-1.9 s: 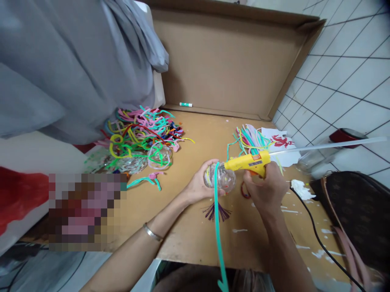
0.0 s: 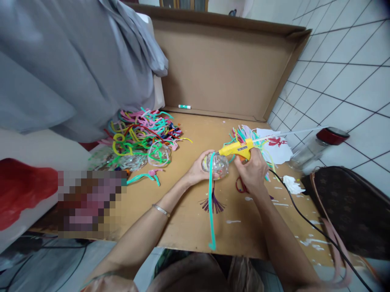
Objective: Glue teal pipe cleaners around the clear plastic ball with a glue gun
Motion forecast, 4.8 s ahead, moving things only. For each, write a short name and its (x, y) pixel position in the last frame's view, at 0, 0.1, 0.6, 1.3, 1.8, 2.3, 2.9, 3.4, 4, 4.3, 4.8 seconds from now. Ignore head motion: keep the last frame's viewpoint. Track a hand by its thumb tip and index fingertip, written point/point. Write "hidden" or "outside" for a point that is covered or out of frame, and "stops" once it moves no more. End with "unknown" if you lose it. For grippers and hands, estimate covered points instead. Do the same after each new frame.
clear plastic ball: (216, 166) (214, 165) (204, 155) (207, 156) (209, 159) (208, 159) (208, 159) (212, 166) (215, 171) stops
yellow glue gun: (238, 148) (239, 148) (233, 170) (235, 175) (235, 175) (231, 174) (239, 173) (237, 150) (239, 156) stops
long teal pipe cleaner: (211, 203) (205, 198) (193, 187) (201, 188) (204, 193) (206, 191) (211, 193) (204, 200) (203, 206) (200, 205) (199, 206)
dark purple tassel: (213, 202) (213, 202) (213, 202) (247, 207) (265, 197) (308, 210) stops
left hand: (219, 178)/(214, 152) (217, 176)/(212, 151) (208, 164)/(200, 142) (210, 166)/(202, 143) (213, 170)/(206, 146) (212, 168)/(205, 146) (212, 169)/(206, 146) (214, 176)/(211, 153) (215, 181)/(215, 157) stops
right hand: (239, 156)/(244, 154) (239, 157)/(245, 155) (234, 174)/(239, 175) (249, 201)/(245, 207) (269, 188)/(268, 188) (243, 178)/(251, 178) (242, 178)/(252, 176) (236, 158)/(245, 158) (241, 165)/(247, 163) stops

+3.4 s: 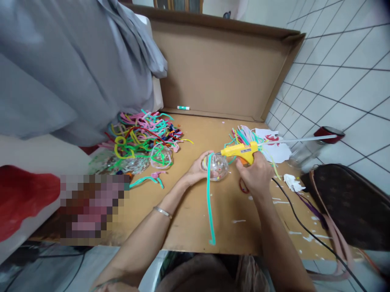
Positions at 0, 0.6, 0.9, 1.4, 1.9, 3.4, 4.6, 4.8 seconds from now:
yellow glue gun: (242, 151) (245, 156) (244, 156) (245, 157) (245, 157) (246, 158) (248, 161) (246, 164)
long teal pipe cleaner: (209, 201) (208, 206) (205, 206) (204, 207) (205, 208) (210, 209) (210, 207) (214, 206)
left hand: (218, 176)/(214, 154) (219, 181)/(218, 158) stops
right hand: (239, 158)/(248, 158) (244, 165)/(250, 163) (244, 165)/(249, 163) (244, 166)/(249, 164) (245, 166)/(249, 165) (247, 167)/(250, 168) (245, 163)/(254, 165) (244, 166)/(252, 168)

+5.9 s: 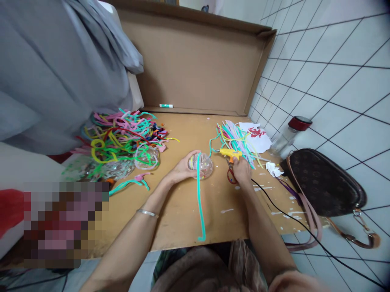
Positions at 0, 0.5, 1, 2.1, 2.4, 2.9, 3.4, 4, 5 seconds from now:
yellow glue gun: (230, 153) (234, 164) (231, 167) stops
long teal pipe cleaner: (199, 199) (198, 198) (201, 199) (201, 198) (210, 200) (229, 194) (230, 195) (255, 179) (250, 189)
right hand: (235, 158)/(236, 162) (242, 168)/(244, 171) unknown

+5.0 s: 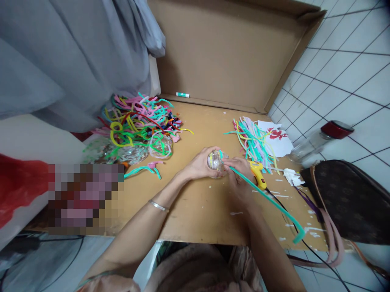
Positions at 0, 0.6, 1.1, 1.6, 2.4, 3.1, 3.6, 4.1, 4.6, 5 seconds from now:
yellow glue gun: (257, 171) (257, 171) (257, 171) (257, 171) (257, 171) (257, 171) (257, 171) (257, 171) (257, 171) (250, 165)
long teal pipe cleaner: (268, 197) (261, 205) (256, 202) (255, 202) (254, 201) (256, 199) (254, 195) (255, 188) (243, 192) (258, 157)
left hand: (221, 175)/(220, 150) (220, 176)/(219, 150) (221, 174)/(218, 150) (221, 174)/(219, 144) (222, 173)/(220, 153) (222, 186)/(223, 154) (220, 178)/(223, 154) (222, 176)/(221, 153) (221, 175)/(221, 152) (222, 173)/(216, 149)
right hand: (227, 167)/(222, 165) (225, 168)/(219, 167) (224, 168)/(219, 166) (223, 167)/(218, 165) (223, 167)/(219, 165) (226, 166)/(220, 164) (226, 165)/(222, 163) (229, 165)/(225, 160) (226, 166)/(220, 163) (247, 166)/(253, 166)

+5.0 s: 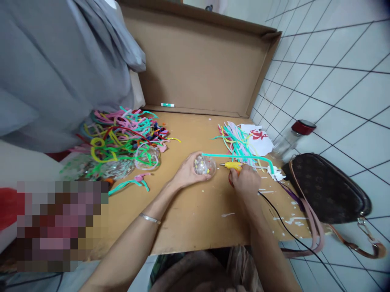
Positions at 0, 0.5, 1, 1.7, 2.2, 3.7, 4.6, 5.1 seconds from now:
yellow glue gun: (235, 166) (239, 166) (230, 149) (229, 153) stops
long teal pipe cleaner: (241, 157) (238, 159) (236, 154) (231, 176) (236, 174) (241, 171) stops
right hand: (233, 167)/(239, 167) (237, 169)/(245, 171) (230, 158)/(236, 155) (227, 161)/(236, 156) (227, 161)/(236, 157) (228, 161)/(236, 160) (229, 162)/(236, 162) (229, 162)/(236, 159)

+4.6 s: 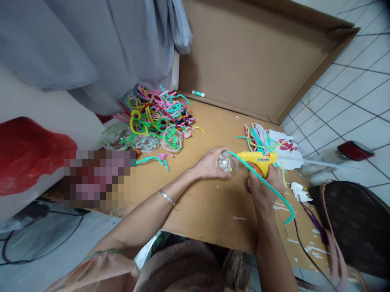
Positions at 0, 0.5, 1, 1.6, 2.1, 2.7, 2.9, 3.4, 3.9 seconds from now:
yellow glue gun: (259, 160) (258, 160) (260, 161) (254, 170) (267, 173) stops
long teal pipe cleaner: (265, 182) (265, 181) (263, 181) (259, 183) (262, 184) (268, 193) (268, 196) (265, 198) (263, 200)
right hand: (254, 167)/(261, 169) (253, 167)/(262, 166) (255, 166)/(261, 173) (252, 173)/(261, 176) (239, 163)/(243, 151) (242, 168)/(236, 165) (241, 170)/(235, 167) (239, 171)/(232, 168) (237, 171)/(229, 170)

